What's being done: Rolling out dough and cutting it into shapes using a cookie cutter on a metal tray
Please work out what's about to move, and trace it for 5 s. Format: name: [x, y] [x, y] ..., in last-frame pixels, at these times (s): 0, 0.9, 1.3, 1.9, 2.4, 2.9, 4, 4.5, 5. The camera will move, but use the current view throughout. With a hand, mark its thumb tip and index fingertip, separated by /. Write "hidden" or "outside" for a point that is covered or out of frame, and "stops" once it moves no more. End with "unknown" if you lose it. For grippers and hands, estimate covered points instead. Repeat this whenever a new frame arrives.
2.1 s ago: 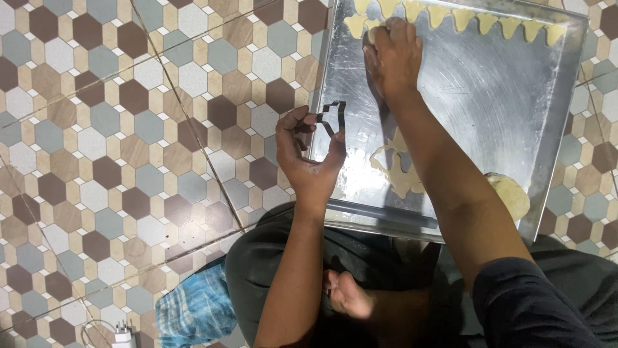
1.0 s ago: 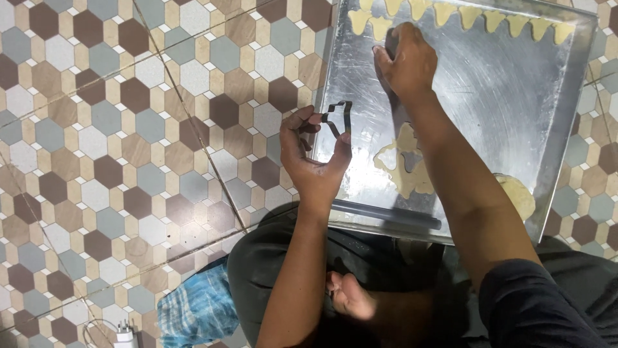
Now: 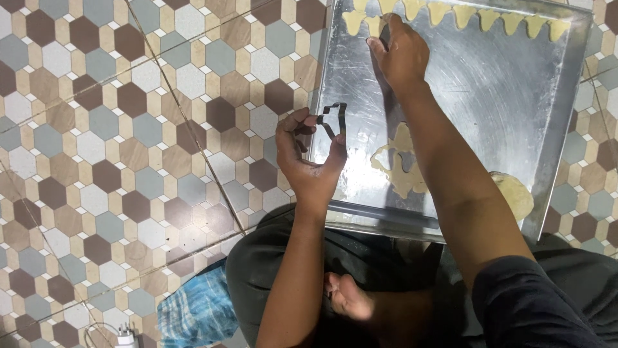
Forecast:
metal cookie cutter: [333, 121] [369, 172] [366, 187] [402, 189] [428, 176] [428, 174] [349, 148] stops
thin dark rolling pin: [384, 215] [384, 215] [384, 215] [384, 215] [384, 215] [384, 215] [398, 214] [407, 191] [407, 176]
left hand: [343, 139]/[308, 112] [373, 180]/[361, 152] [367, 194]/[355, 167] [403, 195]/[398, 168] [421, 183]/[427, 155] [416, 182]/[425, 154] [383, 194]/[381, 172] [397, 199]/[392, 166] [394, 159]/[389, 133]
right hand: [372, 40]/[385, 20] [424, 182]/[437, 161] [425, 160]/[433, 150] [443, 166]/[450, 155] [450, 185]/[451, 173] [437, 187]/[439, 175] [419, 224]/[414, 210] [426, 176]/[435, 148] [429, 150]/[444, 122]

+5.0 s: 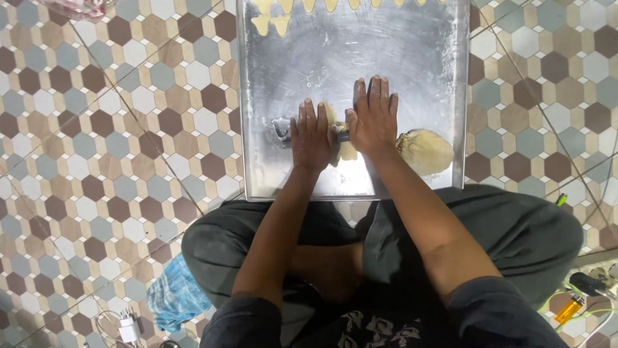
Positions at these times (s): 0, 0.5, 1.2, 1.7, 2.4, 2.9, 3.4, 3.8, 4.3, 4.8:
thin dark rolling pin: [335, 136] [335, 117] [335, 130] [338, 146] [335, 138] [334, 127] [334, 123] [337, 142] [343, 157] [338, 153]
left hand: [332, 127]/[320, 103] [330, 99]/[320, 74] [333, 120]/[322, 93] [335, 142]/[319, 118] [335, 119]/[321, 95] [337, 97]/[322, 76] [335, 94]/[320, 71] [339, 124]/[326, 99] [348, 157]/[335, 130] [337, 135]/[320, 113]
right hand: [350, 109]/[361, 82] [345, 87]/[363, 57] [351, 106]/[370, 77] [353, 125]/[367, 100] [348, 112]/[360, 81] [345, 92]/[362, 63] [344, 85]/[365, 57] [346, 112]/[365, 83] [353, 136]/[368, 111] [350, 125]/[365, 99]

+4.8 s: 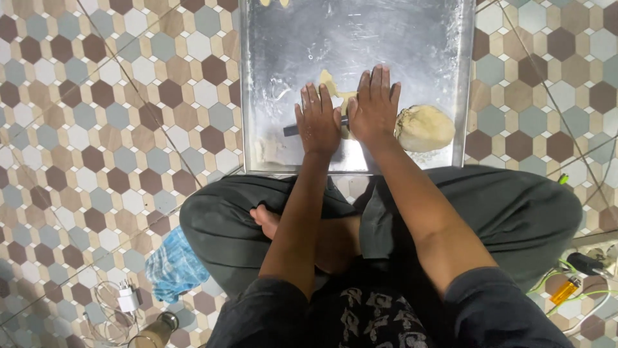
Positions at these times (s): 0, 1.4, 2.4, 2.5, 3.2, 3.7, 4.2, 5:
thin dark rolling pin: [337, 123] [335, 105] [337, 138] [339, 133] [315, 131] [312, 116] [312, 106] [319, 144]
left hand: [338, 109]/[321, 86] [331, 75]/[314, 52] [337, 116]/[316, 94] [329, 115]/[311, 91] [205, 86]/[197, 74] [193, 80]/[192, 69] [190, 79]/[191, 68] [196, 85]/[190, 73]
right hand: [351, 98]/[367, 72] [350, 61]/[371, 30] [344, 119]/[358, 88] [333, 126]/[342, 89] [306, 125]/[321, 96] [304, 99]/[321, 64] [304, 74]/[323, 38] [323, 144]/[341, 111]

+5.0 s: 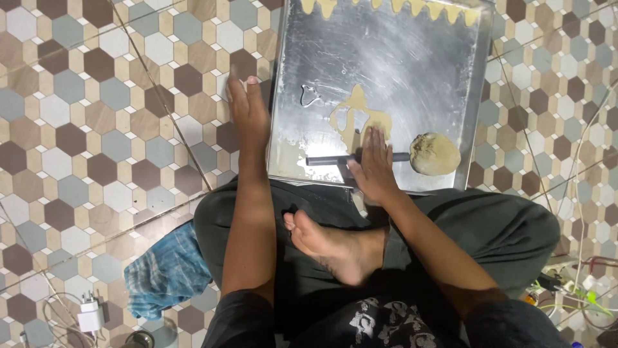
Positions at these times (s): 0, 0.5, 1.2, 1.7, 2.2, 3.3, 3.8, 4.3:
thin dark rolling pin: [358, 159] [357, 183] stops
flat sheet of dough: [361, 121] [361, 121] [361, 121] [361, 128] [357, 133] [353, 139] [360, 140] [360, 132]
left hand: [252, 82]/[237, 68] [288, 96]/[271, 79] [304, 101]/[298, 84] [303, 100]/[297, 82] [302, 100]/[296, 84] [335, 131]/[332, 128] [349, 136]/[346, 133] [352, 124]/[348, 108]
right hand: [352, 160]/[369, 131] [372, 172]/[387, 146] [368, 104]/[373, 86] [363, 101]/[362, 84] [366, 121]/[365, 120] [365, 136]/[369, 128] [378, 138]/[379, 131] [389, 134]/[395, 114]

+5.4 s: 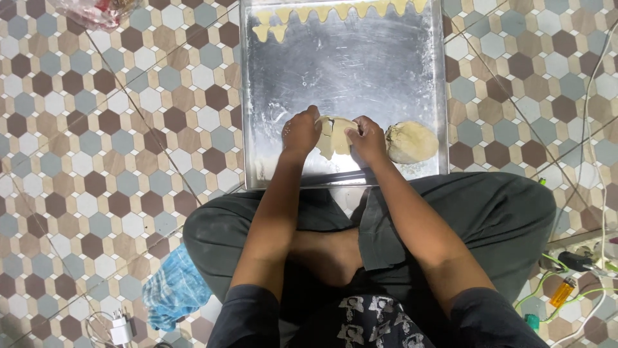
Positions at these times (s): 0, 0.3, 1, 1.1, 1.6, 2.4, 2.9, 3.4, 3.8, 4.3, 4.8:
flat sheet of dough: [335, 135] [336, 133] [332, 133] [332, 133] [337, 134] [334, 132] [334, 132] [327, 132] [323, 126] [328, 120] [333, 127]
left hand: [317, 124]/[315, 121] [322, 127]/[317, 122] [302, 135]/[296, 129] [302, 134]/[296, 131] [327, 129]/[330, 120] [320, 132]/[314, 120] [319, 129]/[316, 115] [322, 127]/[317, 122] [322, 124]/[316, 119] [321, 113]/[318, 107] [325, 119]/[324, 118]
right hand: [348, 132]/[350, 127] [346, 134]/[348, 128] [347, 129]/[348, 128] [347, 129]/[348, 128] [348, 130]/[349, 129] [346, 130]/[346, 128] [348, 130]/[347, 126] [335, 138]/[336, 125] [323, 147]/[320, 137] [346, 124]/[342, 121] [339, 134]/[338, 130]

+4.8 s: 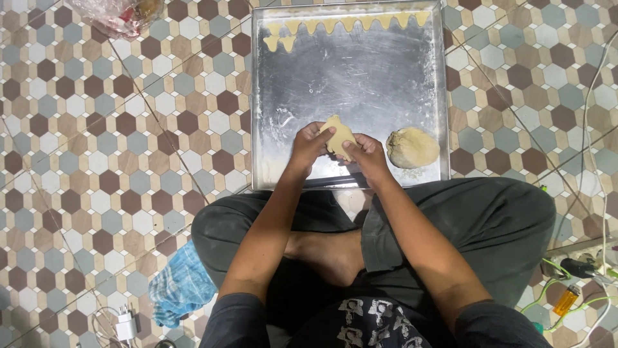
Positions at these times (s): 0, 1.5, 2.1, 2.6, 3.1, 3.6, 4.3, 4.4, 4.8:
thin dark rolling pin: [342, 180] [342, 180] [334, 184] [339, 180] [340, 172] [344, 166] [335, 154] stops
left hand: [331, 129]/[330, 128] [331, 127]/[331, 130] [328, 126]/[323, 114] [366, 131]/[351, 104] [365, 134]/[348, 104] [355, 126]/[343, 107] [333, 145]/[323, 150] [333, 145]/[323, 148] [327, 145]/[317, 131]
right hand: [344, 143]/[343, 139] [348, 150]/[351, 141] [354, 182]/[349, 172] [348, 188]/[349, 182] [339, 184]/[349, 183] [342, 184]/[348, 171] [352, 160]/[357, 150] [352, 161]/[358, 146] [346, 153]/[358, 128]

